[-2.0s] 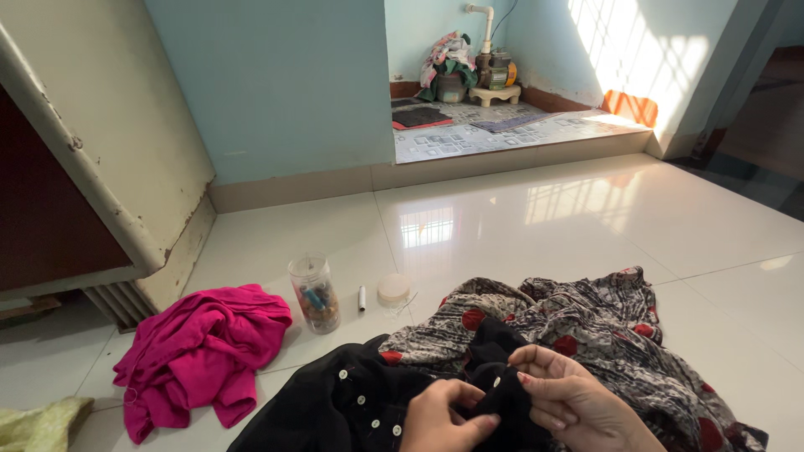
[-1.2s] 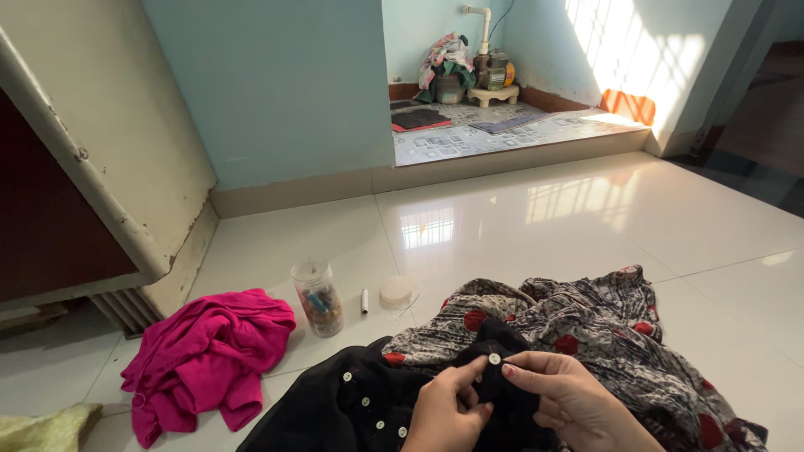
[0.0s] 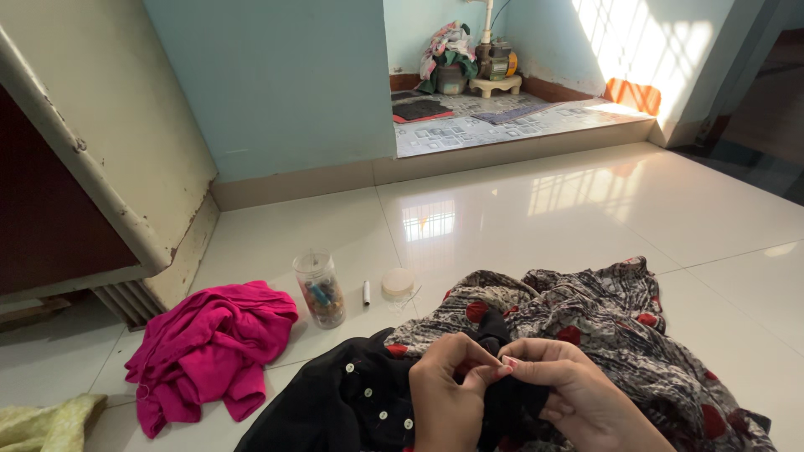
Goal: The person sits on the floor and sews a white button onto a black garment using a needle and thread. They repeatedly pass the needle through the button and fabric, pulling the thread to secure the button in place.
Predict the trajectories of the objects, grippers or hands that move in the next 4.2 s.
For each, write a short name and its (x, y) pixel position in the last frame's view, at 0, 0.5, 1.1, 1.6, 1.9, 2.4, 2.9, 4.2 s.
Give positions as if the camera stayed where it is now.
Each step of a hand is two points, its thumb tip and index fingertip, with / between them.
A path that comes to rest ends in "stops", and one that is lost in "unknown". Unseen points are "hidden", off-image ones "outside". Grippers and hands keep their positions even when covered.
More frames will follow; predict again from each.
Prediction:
small white button: (504, 367) (505, 367) (497, 355) (505, 351) (507, 343) (520, 368) (508, 351) hidden
left hand: (497, 368)/(489, 367) (488, 369)/(485, 370) (488, 361)/(482, 352) (516, 373)/(497, 370) (504, 366)/(487, 362) (511, 383)/(505, 374) (510, 370)/(506, 354) (477, 399)/(478, 388)
right hand: (516, 361)/(510, 364) (517, 360)/(510, 356) (520, 358)/(508, 356) (522, 346)/(516, 356) (525, 346)/(516, 350) (533, 342)/(522, 349) (516, 353)/(522, 359) (498, 368)/(492, 386)

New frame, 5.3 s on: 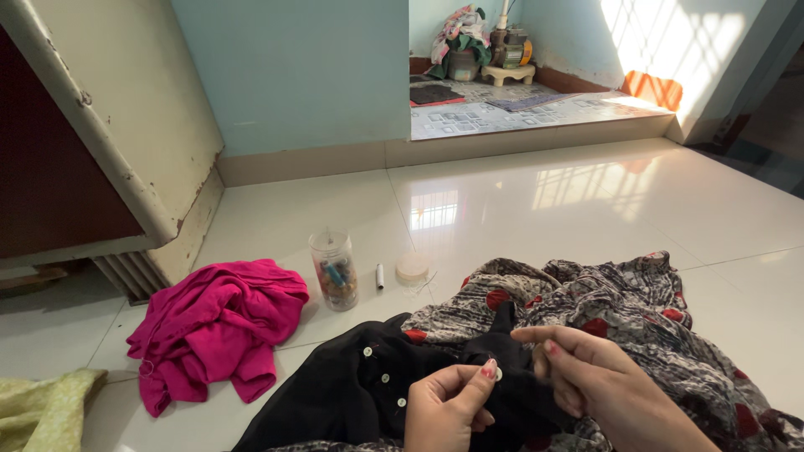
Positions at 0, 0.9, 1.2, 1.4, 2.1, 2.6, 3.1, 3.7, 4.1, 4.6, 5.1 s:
black garment with white buttons: (389, 389) (390, 389) (390, 391) (392, 390) (390, 393) (388, 392) (389, 392) (406, 390) (404, 388) (411, 391) (380, 393)
small white button: (496, 373) (507, 369) (501, 368) (496, 375) (493, 366) (483, 363) (487, 368) (527, 319) (566, 303) (553, 329) (507, 343)
sewing needle with thread: hidden hidden hidden hidden hidden (504, 372) (524, 347) (549, 318) hidden hidden hidden
left hand: (491, 364)/(496, 382) (507, 377)/(505, 371) (495, 386)/(492, 362) (492, 386)/(488, 362) (495, 372)/(489, 349) (494, 375)/(476, 344) (499, 381)/(481, 344) (539, 330)/(526, 310) (578, 317)/(564, 293) (555, 340)/(543, 336) (514, 354)/(514, 356)
right hand: (546, 341)/(523, 338) (526, 380)/(531, 374) (526, 380)/(533, 371) (521, 399)/(523, 389) (529, 368)/(542, 365) (528, 381)/(536, 378) (543, 371)/(544, 359) (576, 323)/(559, 312) (576, 325)/(576, 309) (580, 311)/(580, 298) (514, 328)/(512, 319)

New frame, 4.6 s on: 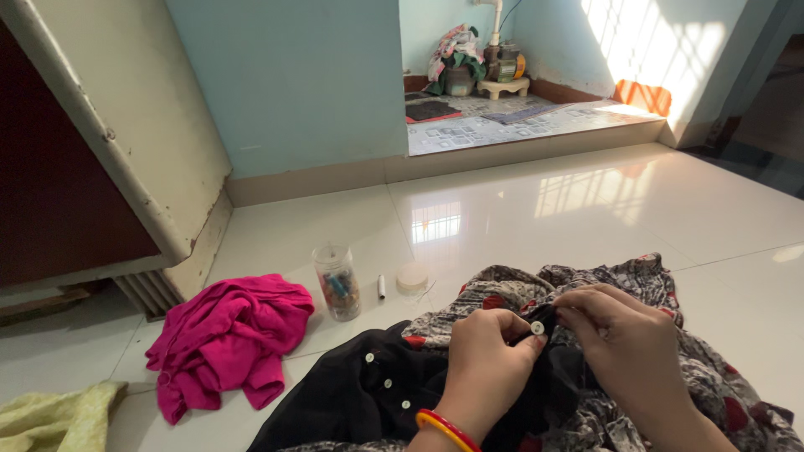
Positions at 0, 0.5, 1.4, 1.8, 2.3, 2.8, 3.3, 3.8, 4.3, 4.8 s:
black garment with white buttons: (408, 389) (381, 393) (386, 393) (389, 391) stops
small white button: (538, 328) (496, 343) (488, 347) (490, 350) (486, 357) (487, 348) (493, 346) (496, 349) (496, 348) (501, 353)
left hand: (540, 338)/(530, 335) (503, 353)/(503, 355) (478, 342)/(488, 351) (485, 351)/(490, 356) (491, 359)/(491, 359) (481, 343)/(494, 349) (483, 345)/(498, 347) (490, 347)/(500, 350) (495, 353)/(496, 334) (500, 354)/(503, 348)
right hand: (561, 310)/(561, 298) (503, 329)/(501, 321) (514, 345)/(507, 340) (502, 353)/(500, 346) (511, 363)/(507, 357) (516, 353)/(511, 350) (521, 351)/(514, 347) (521, 353)/(514, 347) (516, 354)/(511, 345) (521, 361)/(513, 350)

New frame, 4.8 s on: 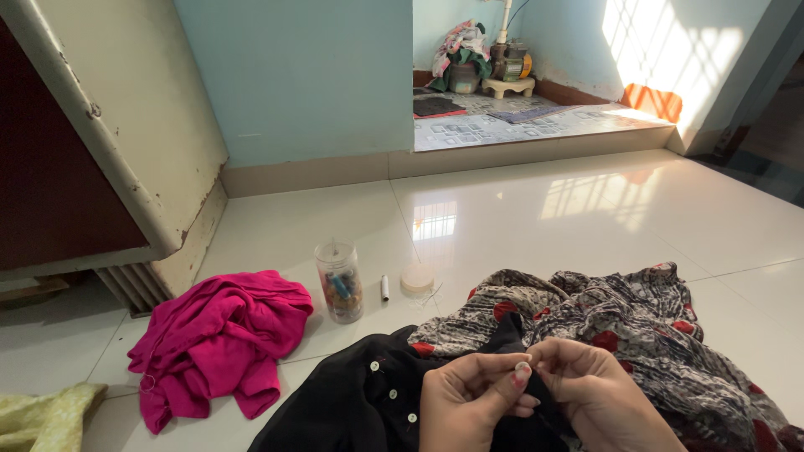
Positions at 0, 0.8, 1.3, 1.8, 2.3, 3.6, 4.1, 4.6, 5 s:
small white button: (523, 368) (518, 362) (517, 359) (518, 369) (517, 372) (471, 363) (467, 358) (493, 367) (506, 373)
left hand: (523, 369)/(524, 362) (510, 359)/(522, 354) (513, 364)/(518, 348) (519, 375)/(519, 362) (520, 374)/(518, 365) (474, 365)/(467, 350) (469, 361)/(463, 338) (493, 373)/(484, 342) (507, 383)/(501, 347)
right hand: (539, 375)/(532, 363) (545, 379)/(535, 362) (545, 369)/(537, 355) (539, 372)/(532, 362) (536, 368)/(529, 365) (572, 350)/(571, 352) (639, 353)/(622, 346) (541, 365)/(523, 338) (515, 374)/(518, 362)

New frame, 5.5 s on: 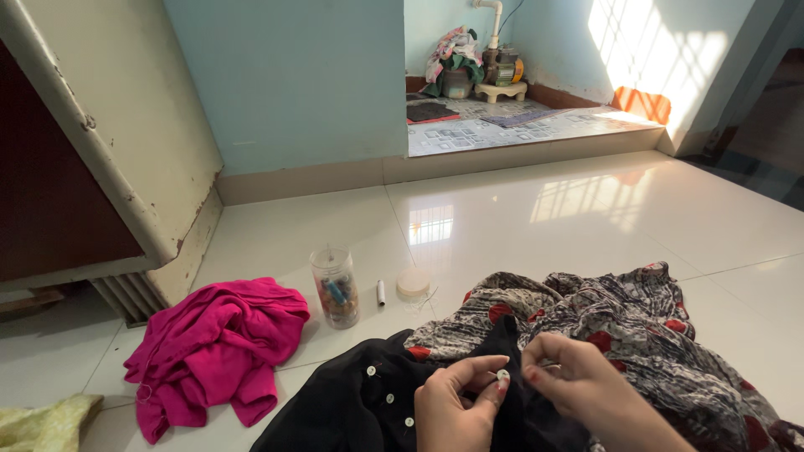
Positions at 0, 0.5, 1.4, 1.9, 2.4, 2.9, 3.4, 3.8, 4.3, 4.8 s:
small white button: (502, 375) (488, 373) (499, 376) (495, 374) stops
sewing needle with thread: hidden (626, 300) (507, 372) (550, 367) (569, 326) (556, 371) (572, 364) (505, 371) (502, 373) (497, 370)
left hand: (503, 383)/(498, 354) (487, 372)/(487, 355) (500, 382)/(499, 354) (495, 377)/(494, 354) (492, 380)/(492, 358) (488, 375)/(484, 354) (486, 379)/(484, 354) (495, 381)/(489, 355) stops
right hand: (523, 376)/(530, 375) (673, 305)/(642, 305) (515, 381)/(516, 379) (559, 347)/(557, 359) (607, 342)/(600, 326) (564, 369)/(577, 352) (596, 353)/(589, 354) (519, 368)/(515, 361) (521, 374)/(506, 364) (519, 377)/(506, 367)

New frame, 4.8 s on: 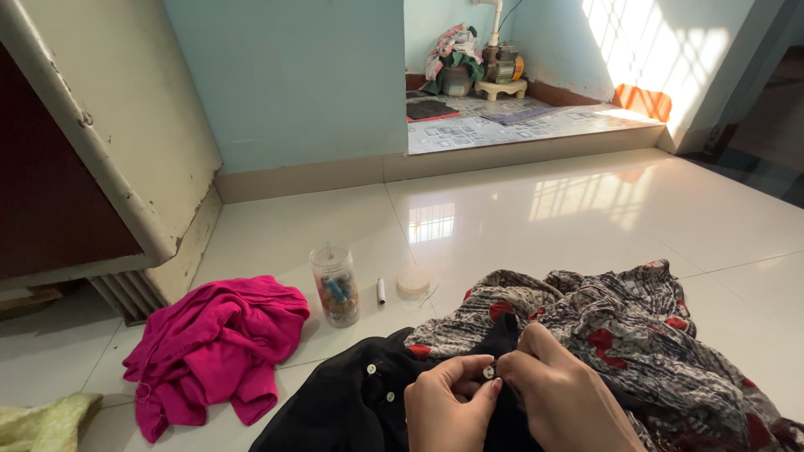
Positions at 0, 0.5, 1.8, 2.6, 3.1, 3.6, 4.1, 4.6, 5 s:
sewing needle with thread: (495, 368) (495, 371) hidden hidden (521, 363) (512, 372) (505, 368) (502, 365) (501, 372)
left hand: (495, 383)/(485, 356) (499, 387)/(491, 360) (505, 387)/(495, 362) (509, 390)/(502, 356) (507, 378)/(502, 358) (500, 377)/(500, 362) (492, 373)/(487, 358) stops
right hand: (517, 374)/(504, 364) (513, 381)/(508, 371) (504, 373)/(501, 368) (496, 385)/(496, 374) (527, 367)/(527, 344) (534, 382)/(528, 377) (510, 386)/(514, 363) (508, 400)/(511, 392) (512, 386)/(505, 370)

